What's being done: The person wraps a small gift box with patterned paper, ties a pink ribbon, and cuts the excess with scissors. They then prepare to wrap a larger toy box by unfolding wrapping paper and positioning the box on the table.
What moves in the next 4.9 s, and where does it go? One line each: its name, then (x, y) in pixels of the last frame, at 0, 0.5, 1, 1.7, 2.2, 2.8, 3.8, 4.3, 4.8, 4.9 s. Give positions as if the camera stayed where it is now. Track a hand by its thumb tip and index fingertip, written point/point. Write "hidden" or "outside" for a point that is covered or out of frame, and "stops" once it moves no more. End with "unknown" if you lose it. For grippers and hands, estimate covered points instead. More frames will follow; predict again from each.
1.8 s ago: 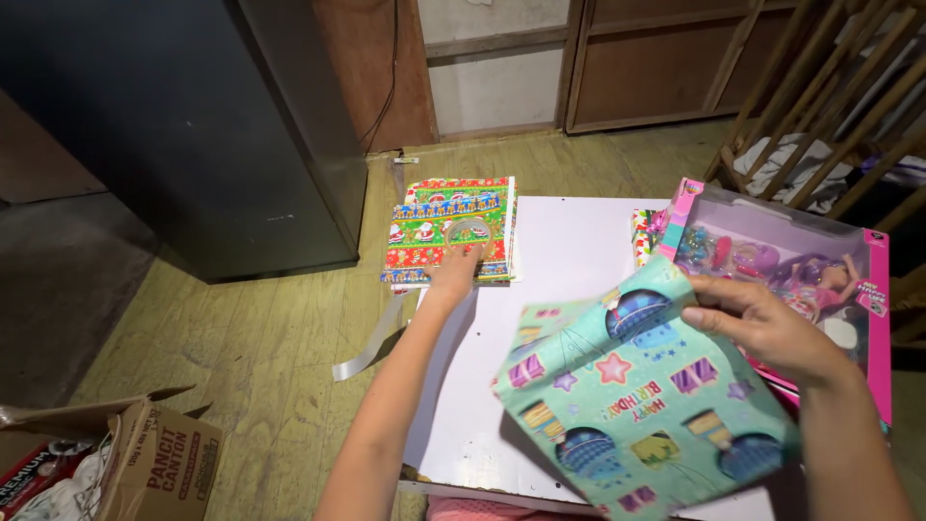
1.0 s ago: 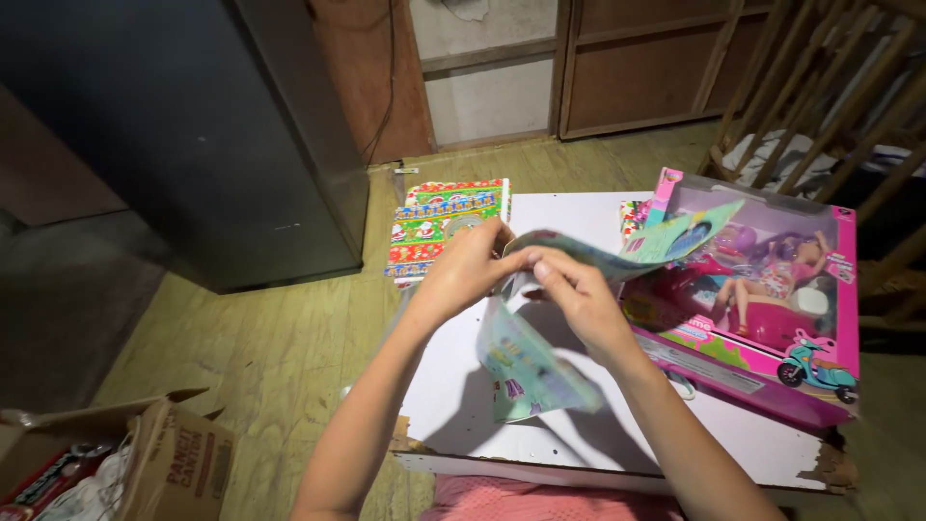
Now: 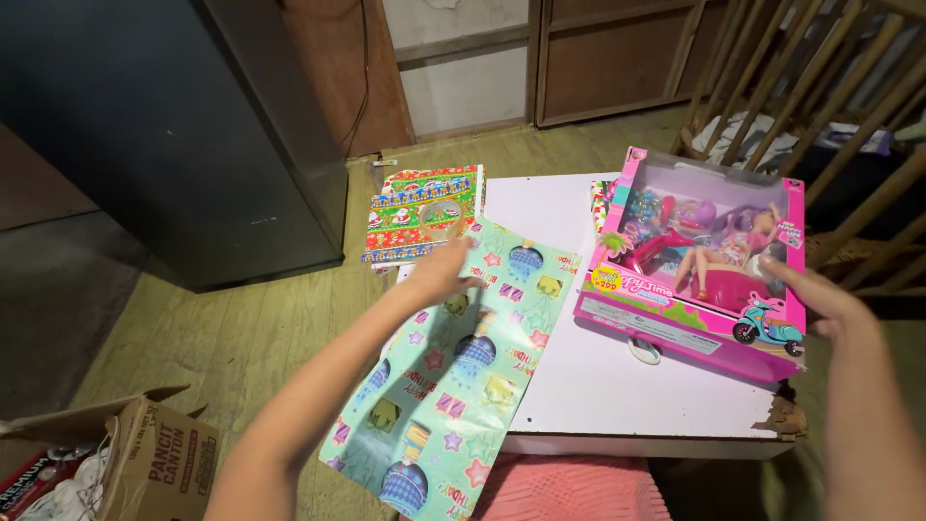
mint green birthday wrapping paper: (456, 369) (473, 360) (467, 456) stops
pink doll toy box: (697, 260) (692, 215) (526, 292) (521, 277) stops
small wrapped gift with pink bow: (600, 203) (600, 203) (600, 203) (649, 184) (644, 188) (690, 169) (686, 172) stops
small wrapped gift with pink ribbon stripe: hidden hidden (719, 206) (705, 195) (701, 192) (711, 216) (694, 210) (694, 208) (690, 205) (685, 203)
left hand: (478, 285)/(468, 239) (486, 237)/(502, 247) (505, 218)/(481, 192) (681, 228)/(624, 186) (677, 223)/(626, 174) (724, 191)/(658, 150) (670, 195)/(655, 196) (668, 192)/(650, 194) (594, 185)/(594, 182) (547, 182)/(548, 182)
right hand: (766, 264)/(771, 268) (783, 234)/(766, 226) (573, 270)/(583, 246) (674, 250)/(719, 205) (672, 246)/(725, 194) (673, 242)/(737, 191) (688, 216)/(714, 189) (690, 215)/(709, 189) (717, 211)/(718, 190) (672, 220)/(664, 211)

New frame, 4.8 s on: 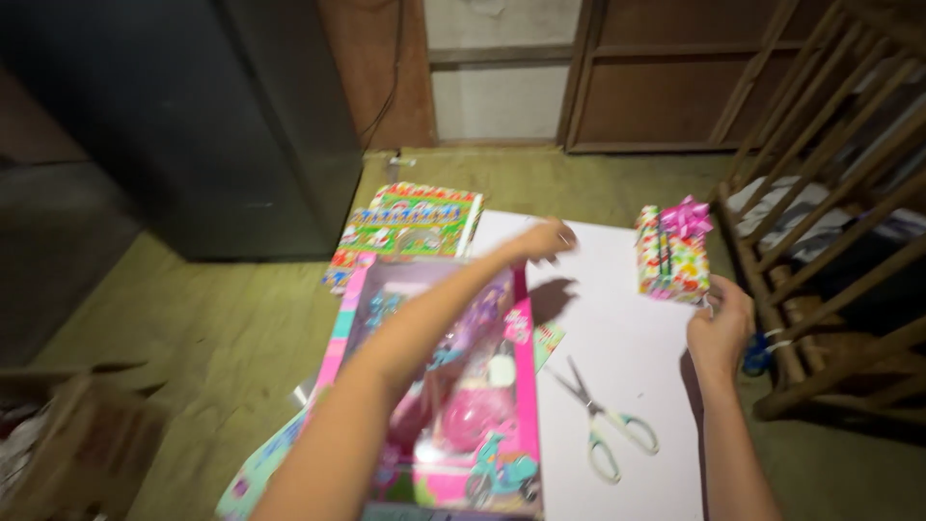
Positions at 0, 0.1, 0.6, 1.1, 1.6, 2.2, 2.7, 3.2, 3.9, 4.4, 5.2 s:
mint green birthday wrapping paper: (260, 470) (260, 470) (260, 470) (260, 470) (260, 470) (260, 470) (260, 470) (418, 432) (425, 447) (419, 447) (361, 413)
pink doll toy box: (434, 391) (434, 391) (441, 388) (448, 386) (445, 383) (445, 398) (600, 320) (679, 330) (688, 430) (688, 433) (703, 484)
scissors with white and teal handles: (599, 417) (599, 417) (596, 423) (604, 361) (540, 262) (496, 292) stops
left hand: (573, 247)/(576, 243) (520, 237)/(524, 235) (412, 273)/(404, 246) (490, 292)/(486, 257) (477, 288)/(464, 248) (401, 298)/(377, 284) (465, 276)/(457, 250) (421, 338)/(396, 297) (450, 359)/(438, 338) (451, 350)/(442, 324) (394, 261)/(403, 258)
right hand: (704, 308)/(709, 284) (646, 311)/(640, 298) (594, 405)/(618, 391) (618, 372)/(635, 364) (557, 274)/(562, 263) (530, 334)/(536, 347) (691, 271)/(702, 234) (759, 347)/(761, 333) (743, 389)/(735, 395) (746, 390)/(754, 404) (509, 278)/(507, 254)

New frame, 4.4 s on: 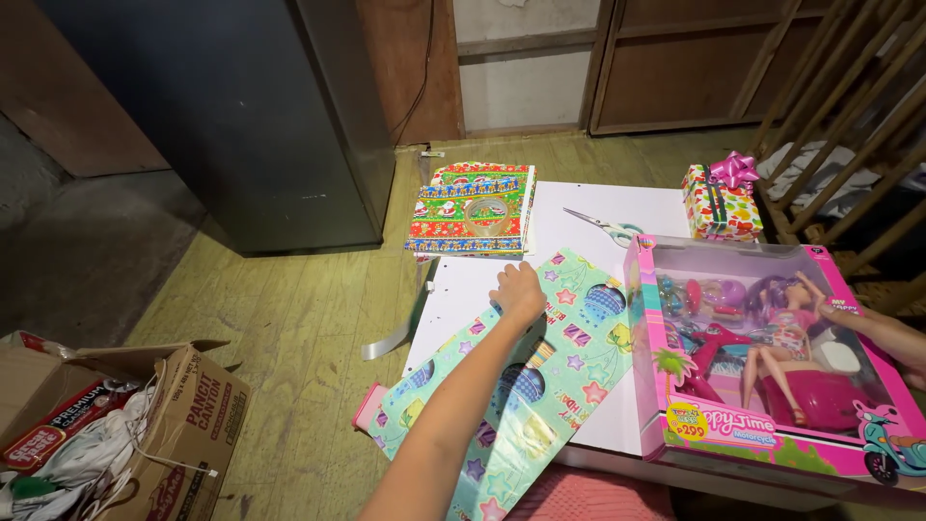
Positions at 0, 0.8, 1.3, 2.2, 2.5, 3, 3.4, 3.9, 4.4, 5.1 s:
mint green birthday wrapping paper: (514, 384) (510, 344) (537, 325) (733, 425) (733, 412) (783, 382) (765, 374) (867, 406) (846, 342) (913, 289)
pink doll toy box: (767, 355) (806, 376) stops
left hand: (536, 296)/(526, 274) (514, 201)/(522, 198) (609, 10)/outside (694, 332)/(660, 266) (683, 318)/(663, 288) (536, 188)/(528, 190) (537, 222)/(531, 217) (596, 220)/(591, 196) (645, 177)/(648, 164) (695, 174)/(721, 145)
right hand: (822, 311)/(825, 327) (625, 206)/(614, 189) (718, 142)/(728, 128) (886, 281)/(886, 283) (871, 323)/(871, 312) outside unknown

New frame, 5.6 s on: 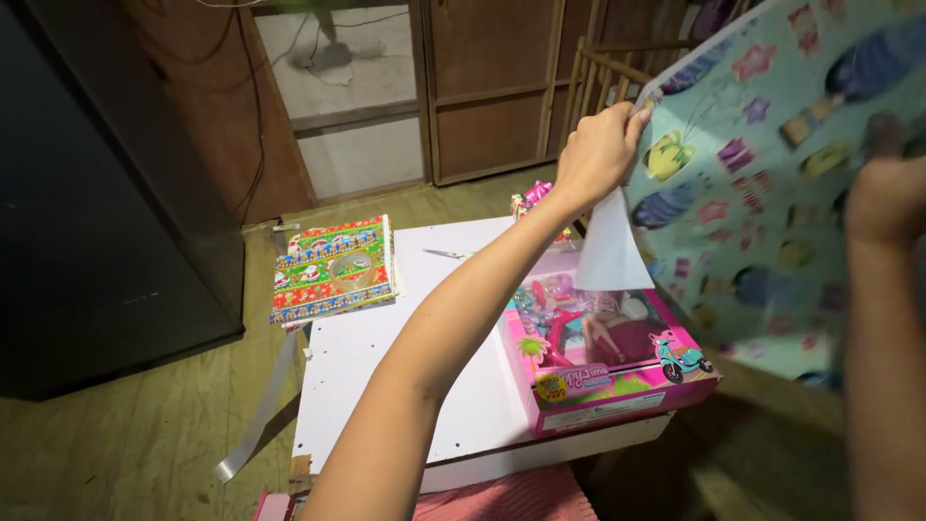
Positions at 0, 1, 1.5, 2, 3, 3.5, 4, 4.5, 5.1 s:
mint green birthday wrapping paper: (760, 203) (598, 369) (583, 381) (589, 378) (591, 298) (586, 378) (602, 398) (596, 443) (615, 455)
pink doll toy box: (605, 333) hidden hidden hidden (469, 326) (505, 361) (518, 353) (516, 379) (528, 350)
left hand: (642, 110)/(629, 124) (446, 343)/(449, 358) (511, 329)/(489, 290) (551, 337)/(517, 323) (376, 243)/(428, 242) (439, 264)/(420, 251) (564, 438)/(570, 415) (424, 465)/(453, 405) (476, 467)/(503, 394)
right hand: (862, 152)/(898, 123) (614, 291)/(624, 259) (597, 295)/(604, 263) (655, 303)/(647, 317) (603, 373)/(587, 368) (603, 419)/(603, 404) (711, 340)/(718, 292) (701, 336)/(680, 319) (663, 297)/(655, 252)

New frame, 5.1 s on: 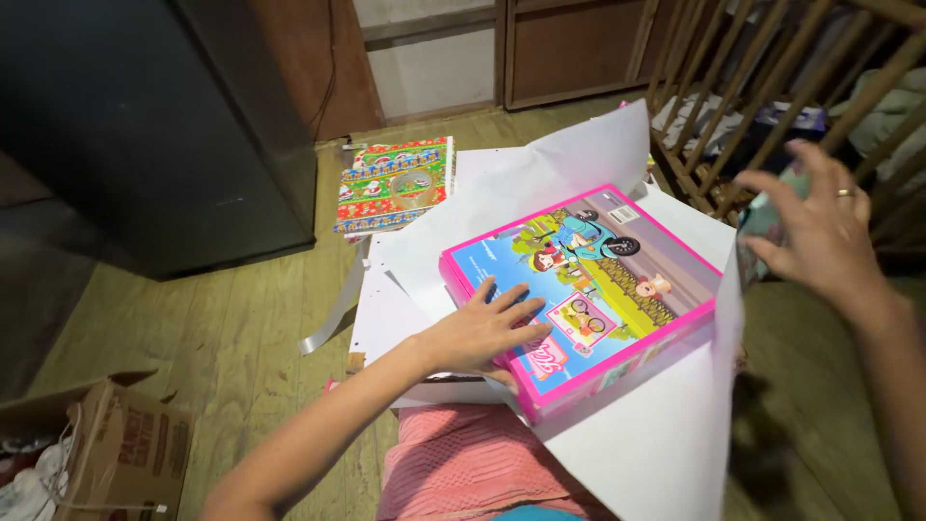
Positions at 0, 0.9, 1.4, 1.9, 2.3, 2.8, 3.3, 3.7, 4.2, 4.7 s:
mint green birthday wrapping paper: (651, 405) (724, 368) (515, 220) (486, 254) (608, 278) (608, 271) (635, 262) (635, 262) (635, 262) (638, 255)
pink doll toy box: (579, 289) (623, 274) (619, 278) (619, 288) (488, 298) (494, 311) (494, 300) (517, 279) (522, 288) (525, 290)
left hand: (511, 392)/(546, 329) (627, 390)/(630, 315) (519, 209)/(489, 185) (475, 211)/(466, 203) (346, 265)/(339, 263) (370, 241)/(348, 220) (404, 259)/(429, 251) (420, 268)/(432, 248) (433, 236)/(435, 216) (485, 184)/(500, 160)
right hand: (743, 251)/(746, 199) (592, 409)/(607, 399) (609, 298)/(628, 270) (539, 318)/(545, 264) (448, 402)/(409, 352) (505, 354)/(488, 307) (612, 261)/(586, 254) (603, 225)/(581, 214) (589, 249)/(588, 229) (559, 257)/(544, 229)

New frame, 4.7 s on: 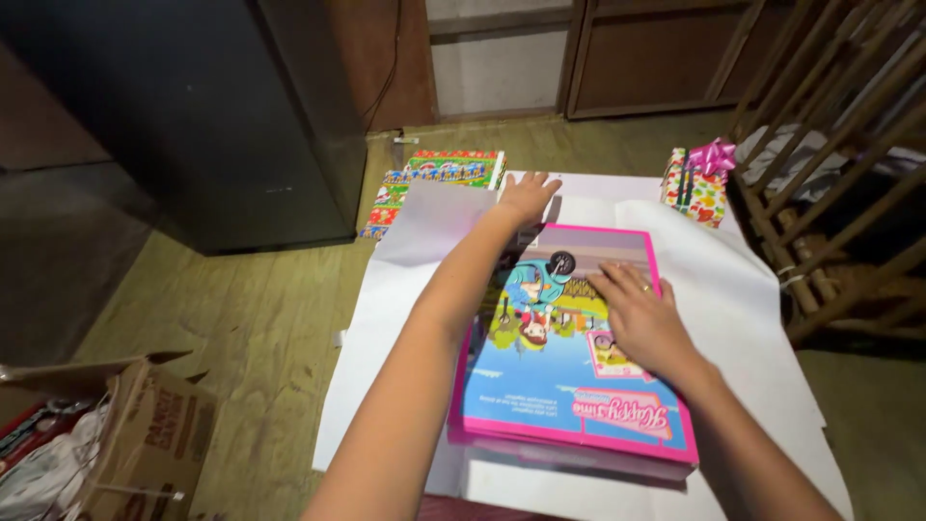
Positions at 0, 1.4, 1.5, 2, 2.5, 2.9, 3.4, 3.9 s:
mint green birthday wrapping paper: (709, 311) (701, 362) (702, 389) (706, 370) (716, 375) (713, 375) (708, 359) (714, 361)
left hand: (536, 206)/(556, 182) (531, 240)/(530, 237) (529, 240)/(532, 236) (552, 259)/(539, 227) (551, 261)/(539, 229) (549, 260)/(539, 233) (545, 258)/(535, 233) (550, 261)/(543, 217)
right hand: (618, 306)/(603, 272) (618, 259)/(610, 240) (595, 296)/(587, 276) (526, 491)/(532, 454) (563, 485)/(551, 462) (546, 460)/(558, 432) (742, 328)/(783, 310) (763, 386)/(807, 386)

